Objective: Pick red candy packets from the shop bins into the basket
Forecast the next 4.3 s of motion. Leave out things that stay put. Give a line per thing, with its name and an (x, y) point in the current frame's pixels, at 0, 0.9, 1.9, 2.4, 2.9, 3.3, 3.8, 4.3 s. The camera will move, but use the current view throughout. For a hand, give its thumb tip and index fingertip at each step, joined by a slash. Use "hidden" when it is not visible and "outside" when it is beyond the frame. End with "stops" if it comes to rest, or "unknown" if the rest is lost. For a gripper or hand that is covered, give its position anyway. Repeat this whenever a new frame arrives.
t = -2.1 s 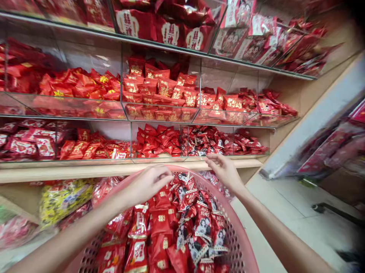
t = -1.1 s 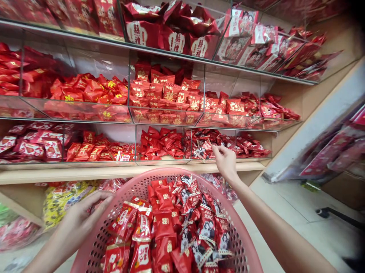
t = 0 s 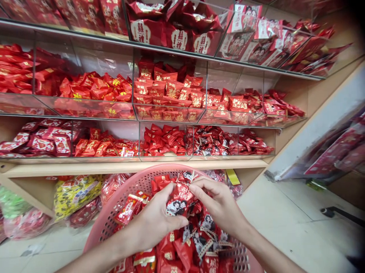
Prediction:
red candy packet with couple picture: (180, 197) (214, 235) (203, 239) stops
red candy packet with couple picture: hidden hidden hidden hidden (208, 146) (179, 174) (162, 196) (171, 200)
left hand: (186, 217)/(175, 182) (115, 195)/(114, 183) unknown
right hand: (193, 189)/(191, 199) (220, 218)/(224, 233) (208, 165)/(209, 169) (196, 147)/(198, 149) (213, 143)/(217, 149) (193, 179)/(191, 183) (178, 217)/(177, 210) (178, 207)/(189, 219)

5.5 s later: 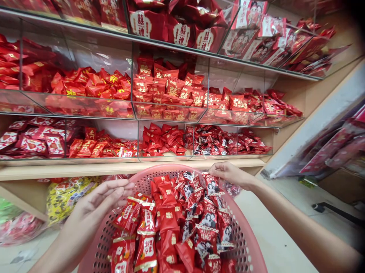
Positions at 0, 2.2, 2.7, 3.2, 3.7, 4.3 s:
red candy packet with couple picture: hidden hidden (203, 146) (201, 191) (194, 212) (212, 199)
right hand: (208, 173)/(212, 177) (196, 151)/(200, 147) (207, 145)/(206, 146) (215, 207)/(204, 196) (217, 224)/(205, 212) (249, 220)/(242, 205)

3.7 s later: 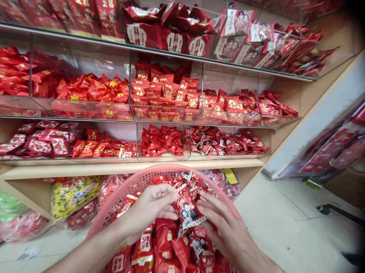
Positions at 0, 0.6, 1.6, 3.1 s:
red candy packet with couple picture: (186, 208) (205, 196) hidden hidden
left hand: (181, 194)/(180, 200) (204, 183)/(205, 187) (223, 235)/(221, 244) (115, 208)/(118, 204)
right hand: (209, 220)/(197, 208) (241, 217)/(235, 202) (251, 231)/(246, 217) (213, 146)/(212, 149)

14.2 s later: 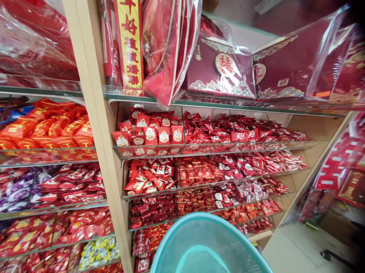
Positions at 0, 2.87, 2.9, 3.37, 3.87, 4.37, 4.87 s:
teal plastic basket: (208, 254) (233, 249) (229, 247) (194, 252) (167, 255) (152, 268) outside

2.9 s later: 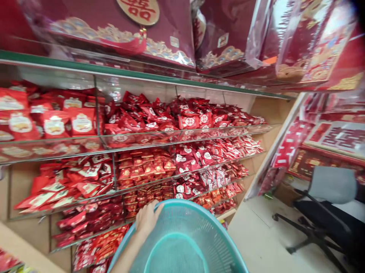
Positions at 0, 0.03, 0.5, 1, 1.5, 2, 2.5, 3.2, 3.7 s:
teal plastic basket: (180, 249) (176, 247) (137, 261) outside outside outside outside outside outside
red candy packet with cream label: hidden hidden hidden hidden hidden hidden hidden (38, 207) (5, 266)
left hand: (162, 204)/(159, 204) (158, 205)/(155, 204) (97, 242)/(95, 243) (45, 245)/(45, 249) outside/(8, 268) outside outside/(15, 267) (14, 270)/(19, 269) (17, 270)/(21, 269)

